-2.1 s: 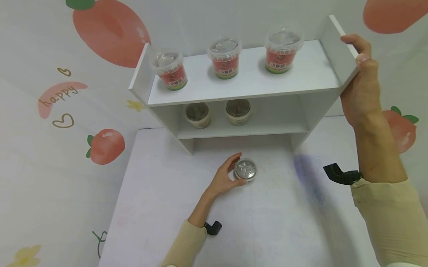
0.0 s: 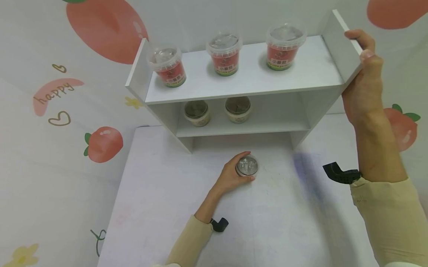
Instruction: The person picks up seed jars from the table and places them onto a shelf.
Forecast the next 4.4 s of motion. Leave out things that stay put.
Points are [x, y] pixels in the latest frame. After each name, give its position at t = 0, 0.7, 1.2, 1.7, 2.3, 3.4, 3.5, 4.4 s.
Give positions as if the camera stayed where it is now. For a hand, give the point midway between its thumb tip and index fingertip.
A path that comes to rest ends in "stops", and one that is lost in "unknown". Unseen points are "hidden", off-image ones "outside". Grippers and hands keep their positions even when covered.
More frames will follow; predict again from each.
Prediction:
seed jar with silver lid: [247, 166] [252, 166] [254, 164] [256, 159] [264, 144] [276, 117] [278, 116] [281, 108]
left hand: [251, 166] [257, 166] [259, 165] [261, 159] [267, 145] [276, 113] [277, 112] [283, 105]

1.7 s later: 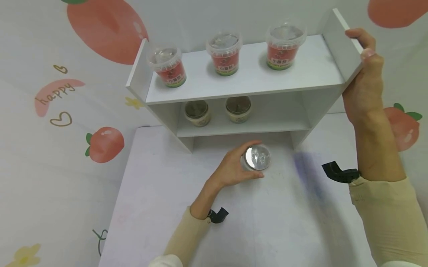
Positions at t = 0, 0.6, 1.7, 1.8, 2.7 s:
seed jar with silver lid: [256, 159] [265, 144] [276, 117] [278, 116] [281, 108]
left hand: [261, 159] [268, 144] [277, 112] [277, 111] [283, 104]

